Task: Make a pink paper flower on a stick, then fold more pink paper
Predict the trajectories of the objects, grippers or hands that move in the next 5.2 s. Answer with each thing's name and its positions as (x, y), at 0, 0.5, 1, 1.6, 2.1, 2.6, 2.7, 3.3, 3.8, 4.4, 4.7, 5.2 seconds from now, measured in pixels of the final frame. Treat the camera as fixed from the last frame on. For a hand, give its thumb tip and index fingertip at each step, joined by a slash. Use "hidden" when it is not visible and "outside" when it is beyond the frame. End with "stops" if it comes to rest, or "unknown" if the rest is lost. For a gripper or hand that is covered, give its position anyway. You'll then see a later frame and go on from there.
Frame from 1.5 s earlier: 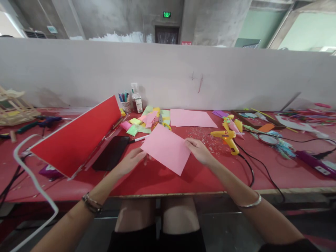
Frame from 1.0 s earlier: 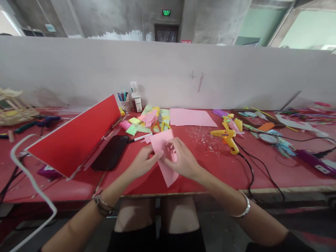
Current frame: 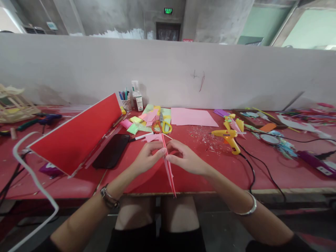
pink folding paper: (169, 165) (166, 154) (171, 163) (172, 165) (174, 164) (179, 163) (182, 162) (198, 164) (197, 162) (192, 163) (191, 164) (188, 168)
pink paper half sheet: hidden hidden hidden hidden hidden hidden hidden (162, 170) (156, 169) (158, 164) (156, 160) (146, 152)
left hand: (167, 148)/(160, 159) (145, 143)/(138, 152) (152, 155)/(156, 152) (163, 152)/(163, 146) (162, 152)/(162, 146) (164, 161)/(165, 152) (164, 160)/(165, 152) (165, 164)/(166, 153) (153, 191)/(164, 179) (156, 178)/(159, 159) (158, 181)/(158, 157) (160, 167)/(161, 149)
right hand: (165, 157)/(166, 156) (180, 140)/(178, 146) (184, 149)/(183, 148) (187, 153)/(186, 146) (189, 154)/(188, 148) (191, 159)/(190, 148) (192, 160)/(191, 149) (207, 163)/(206, 149) (212, 166)/(201, 160) (204, 168)/(198, 166) (204, 169)/(196, 164) (204, 171)/(193, 174)

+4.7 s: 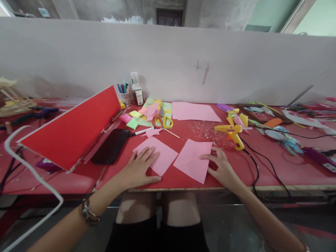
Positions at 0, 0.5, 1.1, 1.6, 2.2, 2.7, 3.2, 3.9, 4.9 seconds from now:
pink folding paper: (193, 160) (189, 164) (200, 165) (189, 163) (185, 163) stops
pink paper half sheet: (156, 155) (146, 148) stops
left hand: (159, 177)/(159, 153) (161, 163)/(162, 145) (185, 174)/(188, 151) (183, 173)/(180, 151) (181, 163)/(180, 151) (184, 169)/(180, 151) (184, 173)/(180, 150) (185, 175)/(181, 151) (183, 177)/(176, 158)
right hand: (206, 165)/(198, 160) (206, 168)/(195, 170) (205, 165)/(206, 170) (202, 168)/(197, 173) (184, 156)/(191, 160) (183, 154)/(186, 157) (182, 153)/(187, 157) stops

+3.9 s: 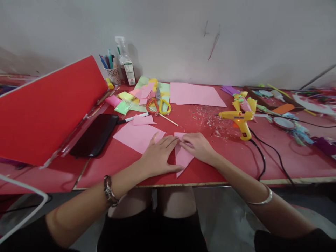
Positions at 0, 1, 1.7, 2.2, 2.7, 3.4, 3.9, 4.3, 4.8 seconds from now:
pink folding paper: (183, 153) (183, 153) (183, 153) (183, 153) (186, 149) (187, 149) (188, 149) (191, 147) (194, 157)
left hand: (183, 168)/(179, 140) (180, 170)/(173, 148) (179, 174)/(179, 152) (177, 178)/(181, 155) (175, 178)/(181, 153) (175, 178)/(181, 153) (185, 193)/(192, 157) (182, 203)/(189, 163) (172, 186)/(182, 166)
right hand: (180, 143)/(184, 148) (179, 142)/(183, 147) (180, 142)/(184, 147) (180, 142)/(184, 147) (190, 179)/(179, 171) (207, 156)/(198, 149) (209, 155)/(198, 147) (212, 153)/(204, 142) (213, 155)/(202, 141)

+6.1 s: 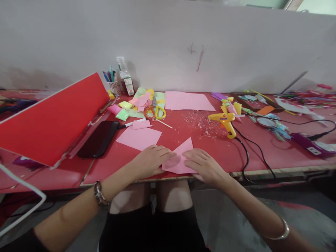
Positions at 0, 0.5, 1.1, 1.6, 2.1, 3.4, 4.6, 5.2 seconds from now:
pink folding paper: (181, 158) (181, 155) (181, 152) (179, 152) (182, 150) (181, 152) (177, 149) (186, 152)
left hand: (166, 166)/(174, 156) (170, 166)/(172, 161) (173, 158)/(162, 161) (170, 156)/(161, 156) (169, 162)/(179, 160) (154, 161)/(166, 162) (169, 155)/(171, 151) (175, 153)/(175, 148)
right hand: (188, 167)/(183, 164) (184, 164)/(180, 165) (184, 156)/(186, 159) (183, 154)/(187, 159) (184, 154)/(185, 157) (194, 174)/(187, 162) (189, 149)/(182, 153) (187, 135)/(183, 143)

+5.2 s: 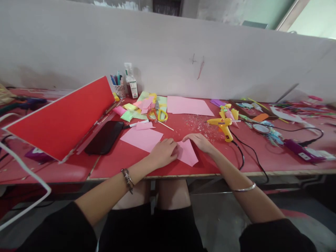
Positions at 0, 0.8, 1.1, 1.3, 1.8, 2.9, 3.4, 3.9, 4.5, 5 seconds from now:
pink folding paper: (186, 153) (186, 154) (186, 153) (186, 154) (186, 156) (183, 156) (183, 155) (184, 157) (186, 158) (174, 140)
pink paper strip: hidden hidden hidden hidden (192, 152) (200, 155) (191, 128) (144, 101) (148, 102) (148, 102)
left hand: (175, 153)/(176, 149) (179, 150)/(177, 146) (178, 151)/(179, 143) (178, 150)/(179, 143) (178, 150)/(179, 143) (177, 151)/(179, 142) (179, 152)/(179, 141) (184, 156)/(178, 140) (178, 152)/(188, 141) (178, 149)/(183, 139)
right hand: (187, 137)/(183, 144) (188, 145)/(184, 146) (186, 146)/(186, 142) (187, 149)/(184, 144) (193, 150)/(188, 151) (203, 157)/(199, 159) (193, 137)/(188, 136) (153, 102)/(148, 100) (161, 100)/(160, 98) (184, 149)/(178, 147)

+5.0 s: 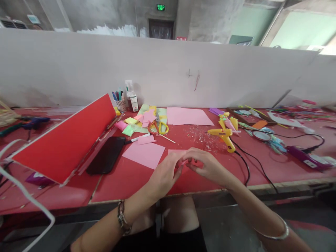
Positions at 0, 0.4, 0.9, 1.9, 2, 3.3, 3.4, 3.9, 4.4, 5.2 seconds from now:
pink folding paper: (177, 155) (179, 185) (173, 181) (170, 172) (170, 172) (170, 172) (170, 172) (169, 172) (171, 170) (170, 173)
left hand: (182, 166)/(186, 155) (172, 203)/(179, 173) (163, 186)/(168, 182) (158, 170)/(156, 177) (158, 169)/(156, 177) (157, 174)/(165, 168) (158, 177)/(167, 169) (152, 183)/(166, 166) stops
right hand: (188, 165)/(181, 163) (186, 175)/(187, 178) (186, 186)/(183, 186) (182, 169)/(187, 180) (182, 169)/(187, 180) (182, 166)/(186, 176) (182, 166)/(186, 176) (182, 166)/(184, 173) (158, 198)/(155, 183) (191, 186)/(187, 180)

